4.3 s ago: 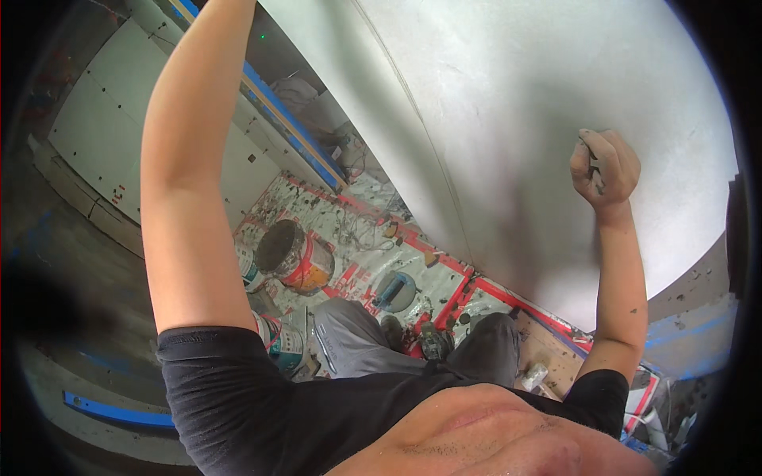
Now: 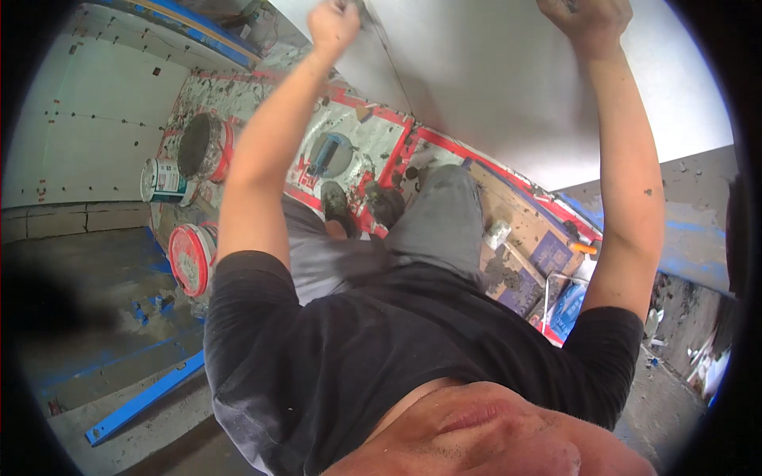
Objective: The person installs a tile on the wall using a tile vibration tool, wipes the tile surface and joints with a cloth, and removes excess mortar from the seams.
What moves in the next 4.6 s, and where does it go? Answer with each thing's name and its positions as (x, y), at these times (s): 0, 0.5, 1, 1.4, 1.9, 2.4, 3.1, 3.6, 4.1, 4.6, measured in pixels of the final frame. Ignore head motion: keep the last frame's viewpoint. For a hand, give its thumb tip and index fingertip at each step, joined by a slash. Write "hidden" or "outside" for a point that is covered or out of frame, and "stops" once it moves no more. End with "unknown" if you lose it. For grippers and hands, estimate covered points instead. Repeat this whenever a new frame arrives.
small dark tile shim: hidden hidden hidden (426, 154) (428, 147) (436, 132) stops
bunch of small grey tile spacers: (341, 6) (315, 109) (305, 172) (347, 142) (341, 126) stops
left hand: (346, 6)/(338, 9) (261, 201)/(257, 201) (307, 176)/(302, 177) (353, 140)/(348, 139) (350, 125)/(344, 127) stops

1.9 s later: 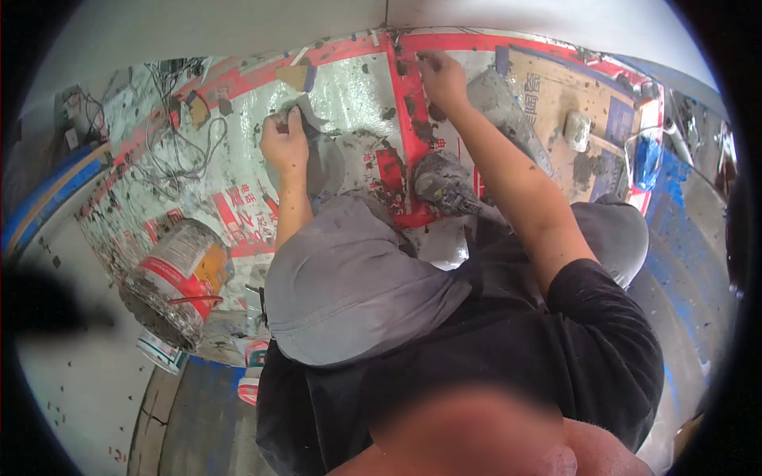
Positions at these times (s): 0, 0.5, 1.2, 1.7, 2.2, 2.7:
small dark tile shim: (430, 61) (419, 31) (411, 30) stops
right hand: (419, 65)/(422, 58) (407, 34)/(411, 31) (402, 33)/(404, 32) (400, 35)/(404, 35) (399, 34)/(400, 31) (406, 33)/(405, 33)

